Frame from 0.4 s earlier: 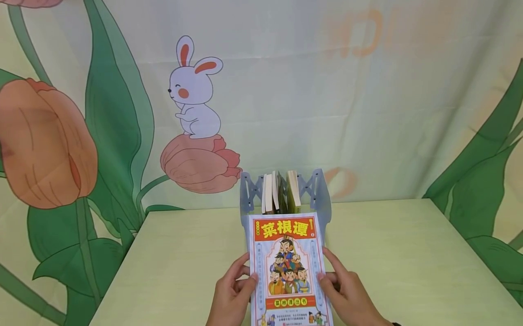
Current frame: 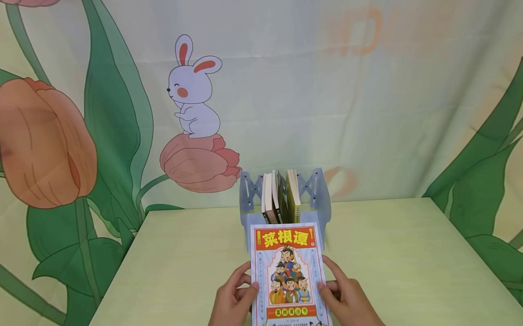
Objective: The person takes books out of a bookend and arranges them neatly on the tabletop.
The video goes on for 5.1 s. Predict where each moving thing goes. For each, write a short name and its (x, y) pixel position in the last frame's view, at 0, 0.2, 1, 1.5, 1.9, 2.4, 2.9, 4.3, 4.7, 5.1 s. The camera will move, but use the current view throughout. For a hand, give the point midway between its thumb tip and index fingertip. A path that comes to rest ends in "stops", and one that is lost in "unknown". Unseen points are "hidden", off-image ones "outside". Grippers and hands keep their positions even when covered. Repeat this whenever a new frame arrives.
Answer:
light blue cartoon book with red title banner: (288, 283) (289, 288) (290, 301) (289, 307) stops
left hand: (252, 258) (254, 264) (257, 281) (256, 289) (256, 294) (256, 295) (256, 295) (262, 277) (263, 271) (262, 263)
right hand: (305, 257) (305, 261) (306, 277) (305, 286) (305, 290) (304, 293) (303, 293) (300, 278) (299, 275) (299, 273)

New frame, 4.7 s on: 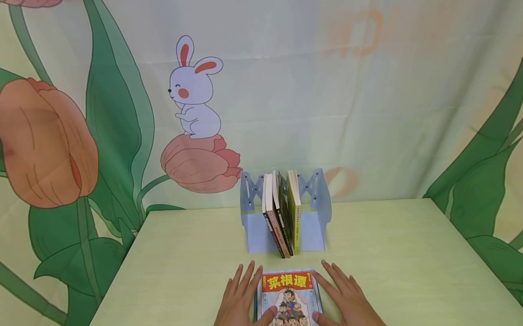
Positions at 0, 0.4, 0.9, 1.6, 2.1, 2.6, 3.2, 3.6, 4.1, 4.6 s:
left hand: (264, 271) (262, 263) (261, 252) (259, 237) (259, 228) (259, 219) (258, 209) (259, 206) stops
right hand: (299, 275) (299, 273) (298, 270) (300, 268) stops

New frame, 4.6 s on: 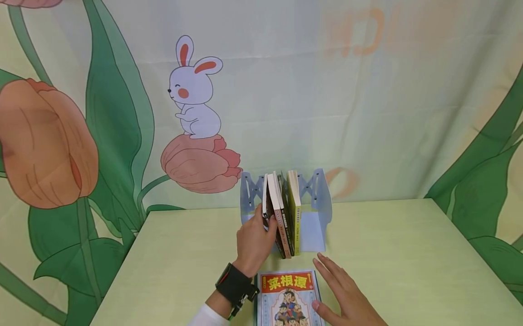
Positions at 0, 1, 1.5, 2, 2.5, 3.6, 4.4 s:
dark Sherlock Holmes book: (266, 218) (264, 212) (262, 205) (262, 199) (261, 195) (258, 187) (257, 182)
left hand: (262, 205) (259, 199) (255, 192) (254, 188) (254, 185) (250, 178) (249, 176)
right hand: (302, 267) (301, 265) (301, 263) (300, 261) (299, 261) (299, 258) (302, 246)

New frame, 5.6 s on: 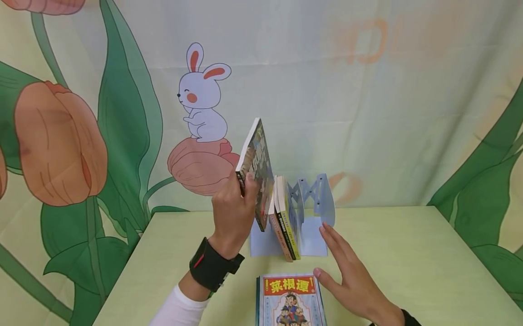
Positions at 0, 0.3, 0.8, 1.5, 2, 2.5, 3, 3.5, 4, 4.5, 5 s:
dark Sherlock Holmes book: (258, 175) (263, 176) (263, 185) (267, 204) (277, 229) (282, 246) (285, 258) (288, 264) (289, 270) (288, 273) (290, 275)
left hand: (245, 178) (243, 185) (241, 183) (240, 193) (246, 206) (250, 216) (251, 221) (252, 226) stops
right hand: (306, 240) (307, 238) (312, 229) stops

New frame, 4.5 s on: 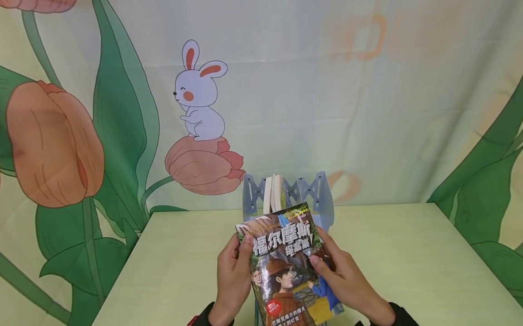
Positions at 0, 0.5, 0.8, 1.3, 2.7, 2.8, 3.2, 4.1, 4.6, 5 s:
dark Sherlock Holmes book: (287, 273) (289, 275) (291, 272) (290, 273) (292, 283) (293, 284) (292, 290) (292, 299) (291, 302) (290, 305)
left hand: (249, 230) (250, 228) (250, 224) (253, 233) (255, 250) (255, 250) (256, 255) (256, 265) (255, 268) (255, 271)
right hand: (301, 233) (302, 235) (307, 234) (309, 234) (309, 243) (308, 243) (308, 250) (308, 260) (305, 264) (304, 269)

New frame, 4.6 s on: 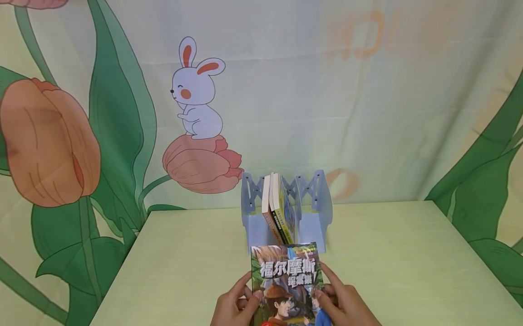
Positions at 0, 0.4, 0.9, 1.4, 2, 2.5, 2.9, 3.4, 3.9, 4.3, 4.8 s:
dark Sherlock Holmes book: (289, 302) (289, 305) (290, 307) stops
left hand: (254, 267) (254, 270) (255, 276) (255, 280) (255, 282) (255, 284) (256, 285) (253, 278) (254, 267) (256, 255) (259, 242)
right hand: (303, 264) (302, 268) (303, 272) (303, 276) (302, 279) (301, 281) (302, 283) (301, 272) (301, 267) (303, 262) (303, 260)

